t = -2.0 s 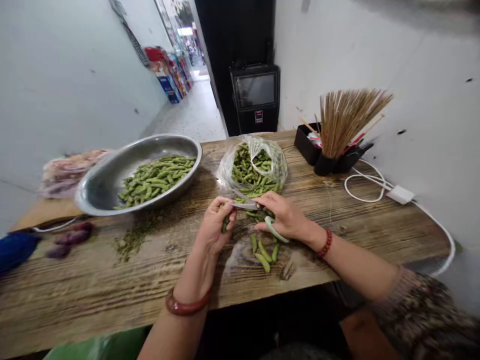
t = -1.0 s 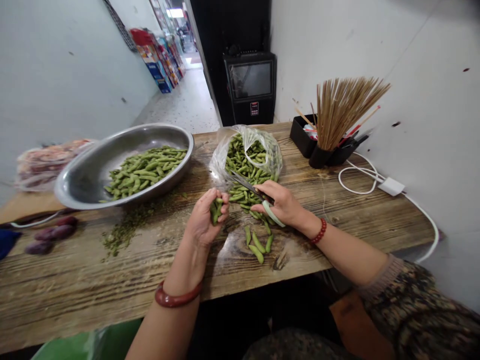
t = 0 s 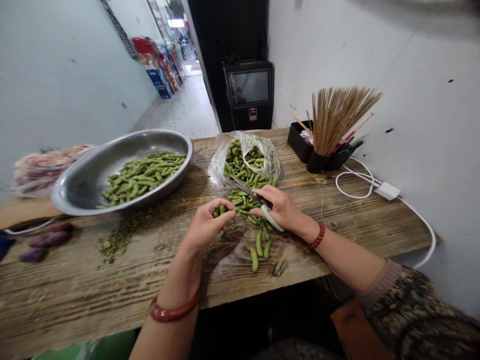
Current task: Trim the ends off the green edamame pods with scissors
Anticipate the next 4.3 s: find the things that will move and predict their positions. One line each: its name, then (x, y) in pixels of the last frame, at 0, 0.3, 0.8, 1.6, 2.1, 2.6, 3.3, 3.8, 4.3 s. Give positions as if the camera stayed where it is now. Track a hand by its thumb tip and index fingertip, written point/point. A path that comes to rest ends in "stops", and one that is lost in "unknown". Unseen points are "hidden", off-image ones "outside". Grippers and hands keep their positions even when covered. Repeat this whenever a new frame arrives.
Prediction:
scissors with pale green handles: (259, 200) (256, 204) (254, 210) (256, 205) (253, 208) (253, 209) (256, 199) stops
handful of green edamame pods: (218, 211) (211, 207) (218, 211) (213, 215) (215, 211) (217, 219) (204, 213) hidden hidden
green edamame pod: (223, 209) (215, 205) (222, 209) (214, 205) (218, 207) (217, 208) hidden hidden hidden
left hand: (238, 213)/(235, 211) (231, 204)/(227, 201) (239, 211)/(237, 209) (229, 203)/(224, 202) (235, 206)/(233, 202) (233, 207)/(231, 206) (214, 194)/(210, 201) (145, 161)/(146, 159) (157, 172)/(161, 171)
right hand: (252, 214)/(250, 194) (251, 223)/(246, 197) (249, 231)/(242, 205) (250, 223)/(245, 198) (250, 227)/(243, 203) (250, 225)/(243, 206) (253, 214)/(249, 195) stops

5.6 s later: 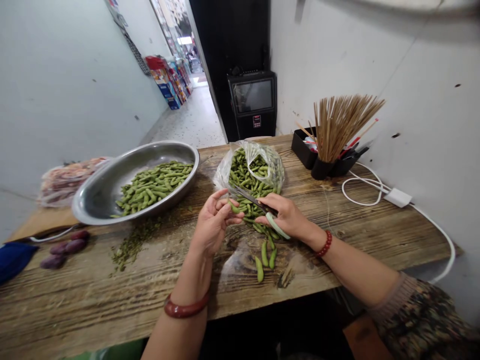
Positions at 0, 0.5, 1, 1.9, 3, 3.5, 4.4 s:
scissors with pale green handles: (261, 206) (261, 213) (262, 216) (263, 216) (270, 197) (271, 198) (262, 212)
left hand: (234, 205)/(228, 192) (237, 209)/(229, 188) (242, 216)/(237, 190) (243, 219)/(241, 194) (243, 212)/(245, 211) (257, 229)/(261, 227) (247, 213)/(249, 210)
right hand: (257, 223)/(255, 203) (259, 232)/(252, 209) (260, 233)/(253, 212) (262, 232)/(255, 214) (263, 212)/(261, 194) (262, 211)/(261, 194) (259, 233)/(251, 206)

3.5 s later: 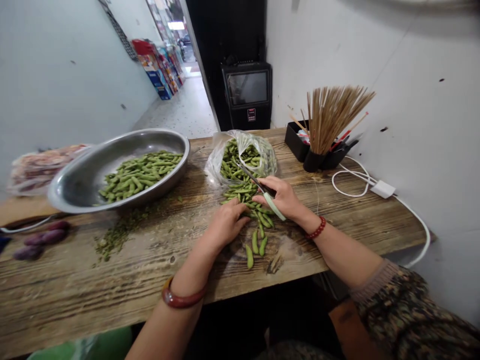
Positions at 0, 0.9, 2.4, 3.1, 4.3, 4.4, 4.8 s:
scissors with pale green handles: (261, 188) (252, 202) (249, 200) (248, 203) (249, 203) (250, 201) (254, 194)
left hand: (247, 219)/(251, 218) (236, 202)/(238, 200) (222, 198)/(216, 195) (237, 204)/(239, 204) (236, 205)/(240, 202) (235, 204)/(237, 199) (232, 204)/(235, 204)
right hand: (251, 200)/(251, 184) (248, 223)/(240, 196) (245, 220)/(240, 194) (247, 219)/(239, 197) (248, 217)/(241, 200) (249, 215)/(242, 198) (250, 207)/(247, 190)

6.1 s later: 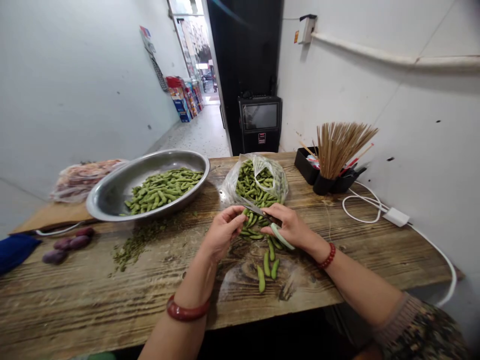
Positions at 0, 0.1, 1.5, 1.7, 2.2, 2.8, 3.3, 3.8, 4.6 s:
handful of green edamame pods: hidden hidden (240, 219) (239, 219) (237, 220) (231, 226) (235, 231) (230, 228) hidden
left hand: (249, 216)/(248, 211) (251, 217)/(251, 217) (255, 220)/(253, 218) (255, 221)/(254, 218) (253, 223)/(252, 220) (243, 213)/(237, 212) (251, 218)/(244, 218) (242, 212)/(238, 211) (253, 233)/(259, 232)

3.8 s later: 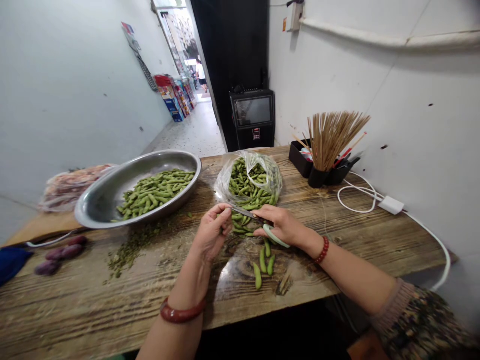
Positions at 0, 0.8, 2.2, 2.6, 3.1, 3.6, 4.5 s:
scissors with pale green handles: (259, 219) (262, 212) (264, 209) (260, 216) stops
handful of green edamame pods: (223, 229) hidden (227, 222) (228, 219) (230, 221) (229, 220) (229, 230)
left hand: (234, 211)/(231, 211) (248, 232)/(254, 230) (240, 212)/(240, 215) (245, 215)/(242, 216) (247, 217)/(245, 216) (246, 219)/(245, 220) (242, 216)/(240, 212)
right hand: (256, 236)/(249, 218) (257, 227)/(254, 209) (257, 224)/(255, 207) (256, 235)/(250, 212) (255, 239)/(249, 216) (257, 237)/(249, 218) (255, 237)/(249, 212)

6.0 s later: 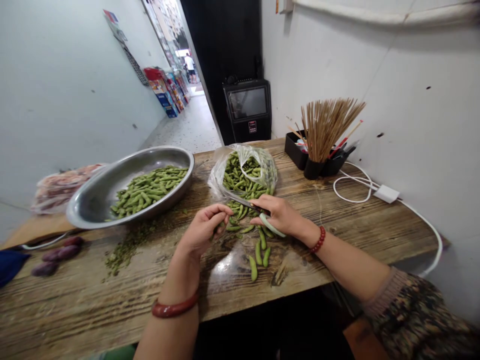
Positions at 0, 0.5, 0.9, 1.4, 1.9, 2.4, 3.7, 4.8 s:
handful of green edamame pods: (218, 227) (219, 227) (219, 226) (221, 218) (221, 218) (219, 226) (220, 227) (218, 224)
left hand: (231, 214)/(233, 214) (236, 229)/(237, 230) (231, 210)/(229, 212) (237, 214)/(237, 212) (238, 215)/(238, 215) (231, 211)/(228, 210) (236, 211)/(234, 209) (227, 203)/(226, 212)
right hand: (252, 224)/(247, 206) (251, 223)/(247, 206) (251, 228)/(245, 205) (249, 236)/(243, 210) (251, 232)/(243, 214) (251, 225)/(247, 208) (250, 231)/(242, 207) (251, 219)/(249, 201)

